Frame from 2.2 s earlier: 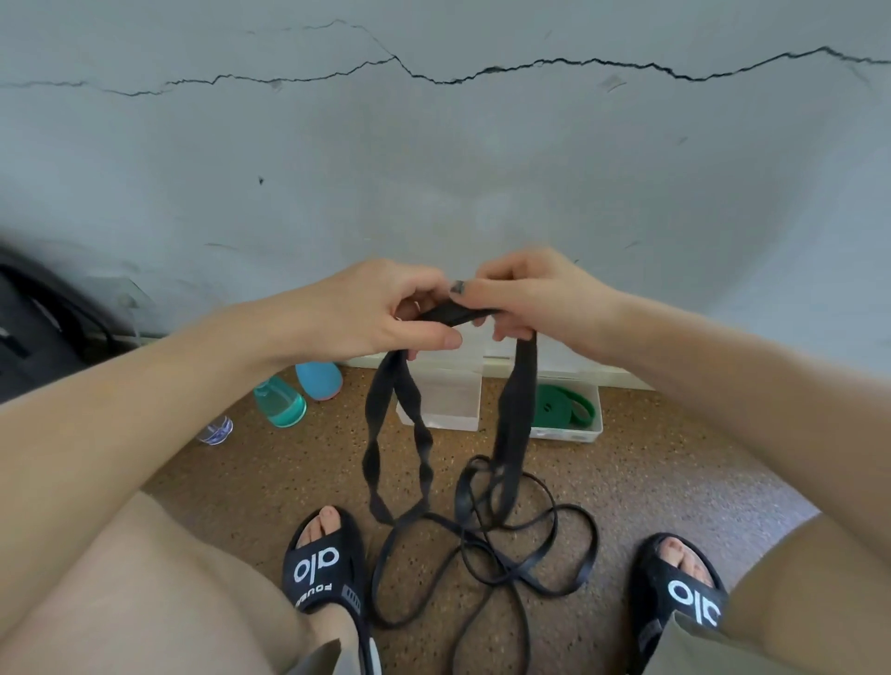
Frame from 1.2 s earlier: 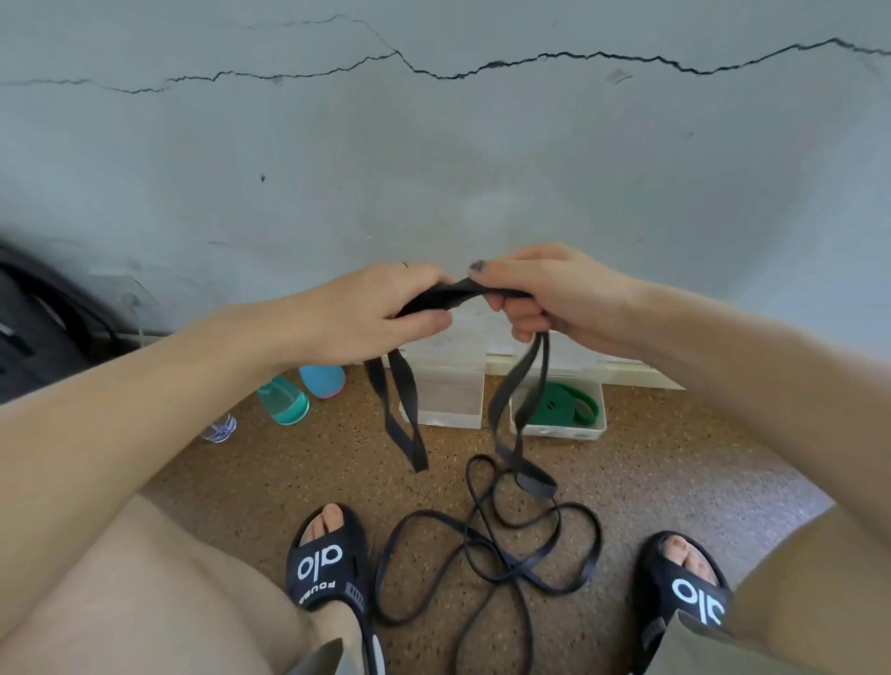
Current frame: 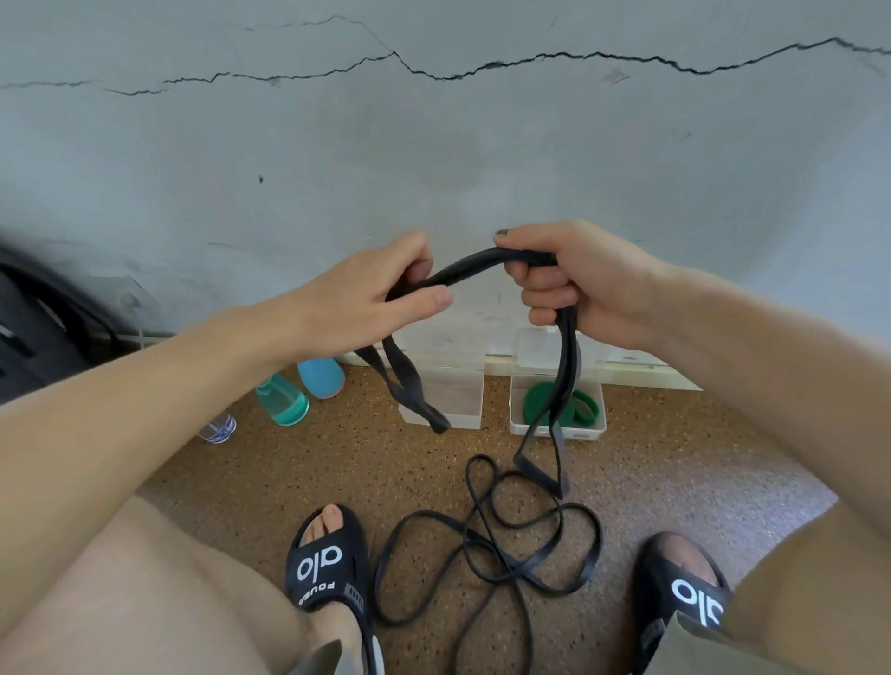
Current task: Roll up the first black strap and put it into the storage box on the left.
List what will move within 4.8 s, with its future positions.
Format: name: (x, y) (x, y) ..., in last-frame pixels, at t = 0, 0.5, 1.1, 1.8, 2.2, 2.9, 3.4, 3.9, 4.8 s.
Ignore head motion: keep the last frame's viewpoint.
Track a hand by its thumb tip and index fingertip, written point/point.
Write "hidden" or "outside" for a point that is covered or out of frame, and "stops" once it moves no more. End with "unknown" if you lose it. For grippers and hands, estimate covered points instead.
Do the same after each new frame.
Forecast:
wide black strap: (487, 259) (480, 294) (472, 280) (491, 273) (491, 261) (502, 258) (540, 295) (492, 351) (579, 352)
left hand: (445, 289)/(416, 287) (441, 306)/(412, 294) (441, 315)/(420, 303) (414, 304)/(402, 304) (462, 329)/(426, 330) (468, 324)/(458, 320) (421, 312)/(414, 327) (477, 335)/(475, 344) (363, 367)/(383, 351)
right hand: (495, 242)/(521, 270) (497, 279)/(484, 311) (482, 267)/(522, 282) (504, 257)/(544, 267) (494, 248)/(522, 272) (506, 241)/(522, 264) (562, 288)/(571, 314) (452, 284)/(442, 356) (521, 255)/(512, 284)

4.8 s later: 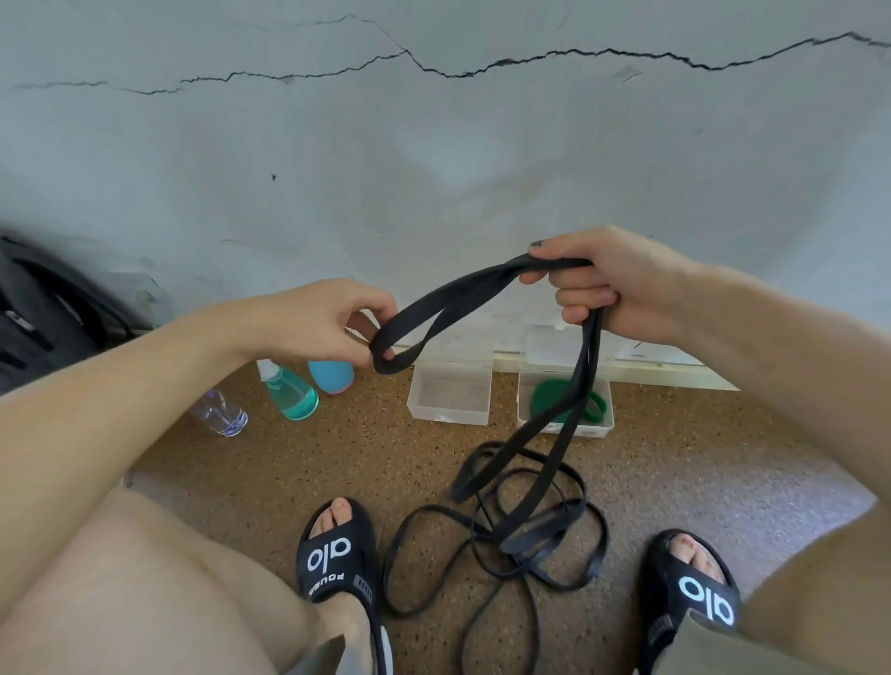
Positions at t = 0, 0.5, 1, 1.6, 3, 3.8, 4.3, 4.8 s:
wide black strap: (588, 348) (587, 347) (562, 368) (599, 366) (461, 365) (444, 332) (465, 335) (458, 311)
left hand: (375, 362)/(394, 345) (372, 288)/(379, 277) (443, 359)/(452, 284) (439, 311)/(412, 331) (475, 328)/(472, 264) (476, 285)/(480, 270) (480, 293)/(483, 265) (481, 265)/(481, 254)
right hand: (531, 251)/(522, 280) (523, 271)/(519, 302) (489, 303)/(487, 335) (527, 303)/(538, 333) (447, 267)/(464, 298) (489, 257)/(483, 271) (491, 253)/(489, 252) (491, 244)/(489, 246)

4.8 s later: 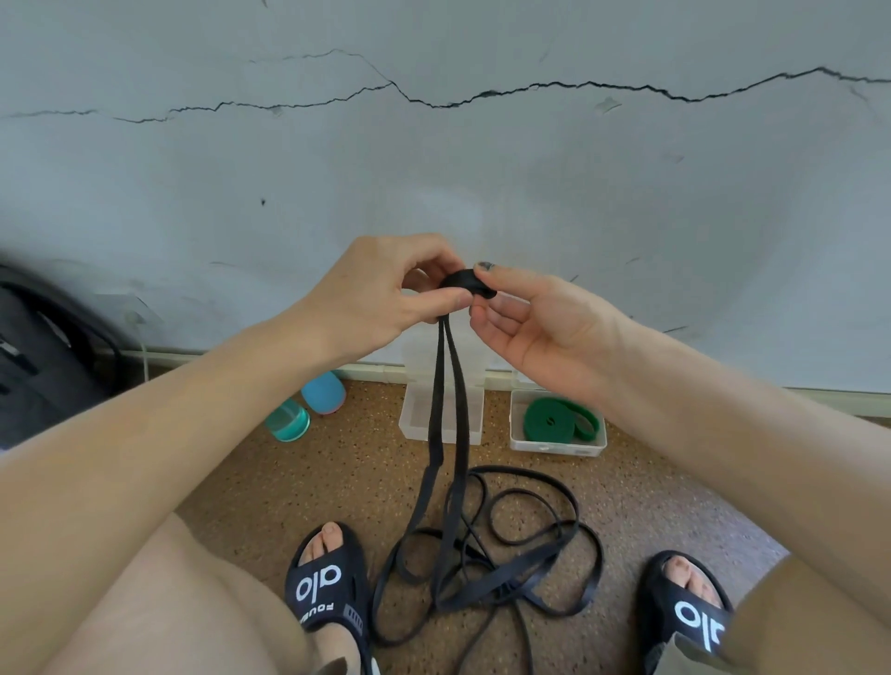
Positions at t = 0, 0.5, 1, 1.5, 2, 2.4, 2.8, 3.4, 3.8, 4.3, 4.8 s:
wide black strap: (443, 341) (430, 348) (456, 324) (451, 337) (445, 336) (462, 335) (452, 335) (475, 316) (517, 340) (467, 322) (439, 305)
left hand: (465, 296)/(466, 283) (462, 297)/(460, 281) (466, 288)/(460, 272) (470, 283)/(462, 266) (470, 284)/(462, 263) (474, 283)/(464, 268) (462, 281)/(449, 277) (439, 295)/(439, 292) (448, 313)/(443, 298) (442, 303)/(452, 344) (430, 301)/(439, 324)
right hand: (475, 274)/(473, 276) (474, 273)/(489, 273) (473, 263)/(467, 265) (471, 262)/(461, 278) (464, 274)/(458, 286) (471, 272)/(463, 287) (462, 275)/(459, 291) (456, 259)/(436, 326) (445, 295)/(458, 319) (437, 331)/(461, 320) (468, 304)/(478, 296)

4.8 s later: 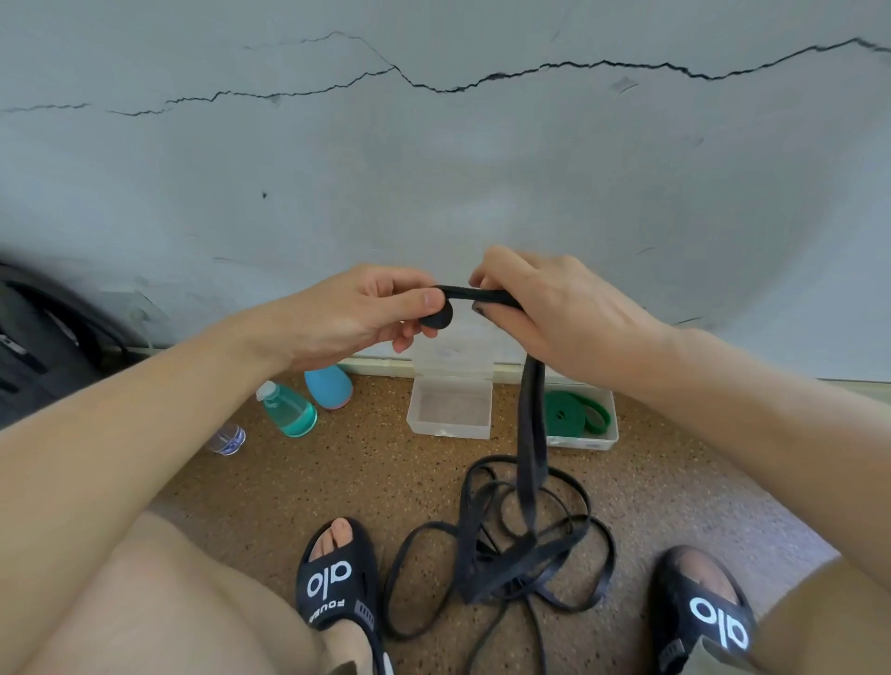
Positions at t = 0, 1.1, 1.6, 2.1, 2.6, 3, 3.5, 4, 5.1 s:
wide black strap: (448, 301) (496, 346) (459, 328) (479, 361) (490, 364) (459, 334) (454, 340) (459, 373) (459, 373)
left hand: (439, 297)/(448, 320) (473, 368)/(466, 347) (457, 334)/(460, 337) (462, 377)/(454, 360) (480, 372)/(462, 368) (454, 333)/(462, 328) (458, 330)/(461, 332) (483, 366)/(471, 363) (479, 355)/(474, 350)
right hand: (479, 299)/(488, 290) (456, 345)/(470, 348) (472, 326)/(458, 339) (447, 348)/(437, 360) (447, 348)/(443, 364) (459, 320)/(433, 336) (463, 308)/(428, 331) (446, 328)/(430, 364) (442, 321)/(434, 365)

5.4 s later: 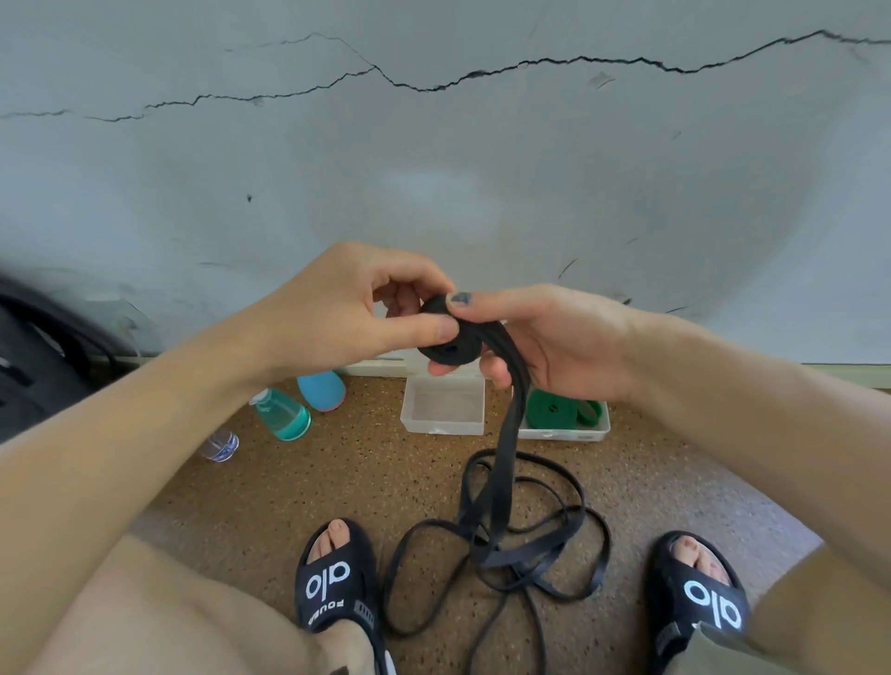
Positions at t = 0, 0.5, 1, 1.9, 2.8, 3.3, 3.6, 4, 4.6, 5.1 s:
wide black strap: (452, 342) (454, 362) (447, 373) (439, 318) (445, 362) (428, 373) (430, 350) (447, 347) (449, 354) (441, 357)
left hand: (456, 328)/(461, 315) (465, 347)/(469, 344) (464, 359)/(461, 353) (447, 286)/(461, 288) (468, 340)/(465, 344) (456, 347)/(456, 350) (451, 320)/(454, 326) (457, 321)/(466, 323) (458, 322)/(458, 330) (456, 333)/(456, 338)
right hand: (451, 309)/(424, 332) (445, 324)/(430, 354) (443, 341)/(431, 360) (470, 285)/(429, 312) (466, 324)/(446, 350) (449, 323)/(454, 372) (461, 315)/(466, 346) (460, 301)/(445, 343) (461, 314)/(443, 345) (460, 323)/(437, 357)

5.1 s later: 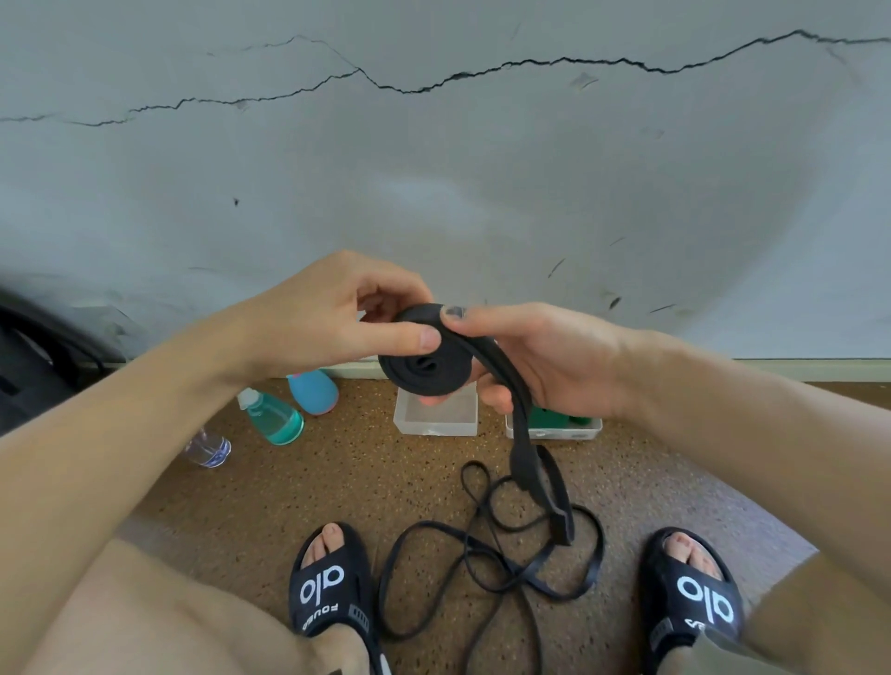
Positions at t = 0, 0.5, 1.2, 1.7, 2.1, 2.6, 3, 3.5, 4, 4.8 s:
wide black strap: (426, 359) (421, 371) (436, 395) (420, 355) (427, 333) (432, 402) (433, 384) (404, 373) (416, 366) (427, 397)
left hand: (440, 335)/(441, 340) (446, 348)/(443, 351) (469, 372)/(444, 374) (446, 319)/(440, 334) (435, 288)/(446, 302) (462, 378)/(444, 376) (450, 357)/(447, 355) (429, 337)/(420, 353) (437, 330)/(437, 343) (465, 373)/(429, 379)
right hand: (444, 325)/(423, 359) (443, 335)/(426, 368) (430, 333)/(430, 395) (463, 325)/(479, 337) (463, 289)/(417, 322) (436, 361)/(420, 397) (439, 345)/(431, 372) (458, 323)/(470, 336) (451, 336)/(426, 366) (435, 335)/(425, 397)

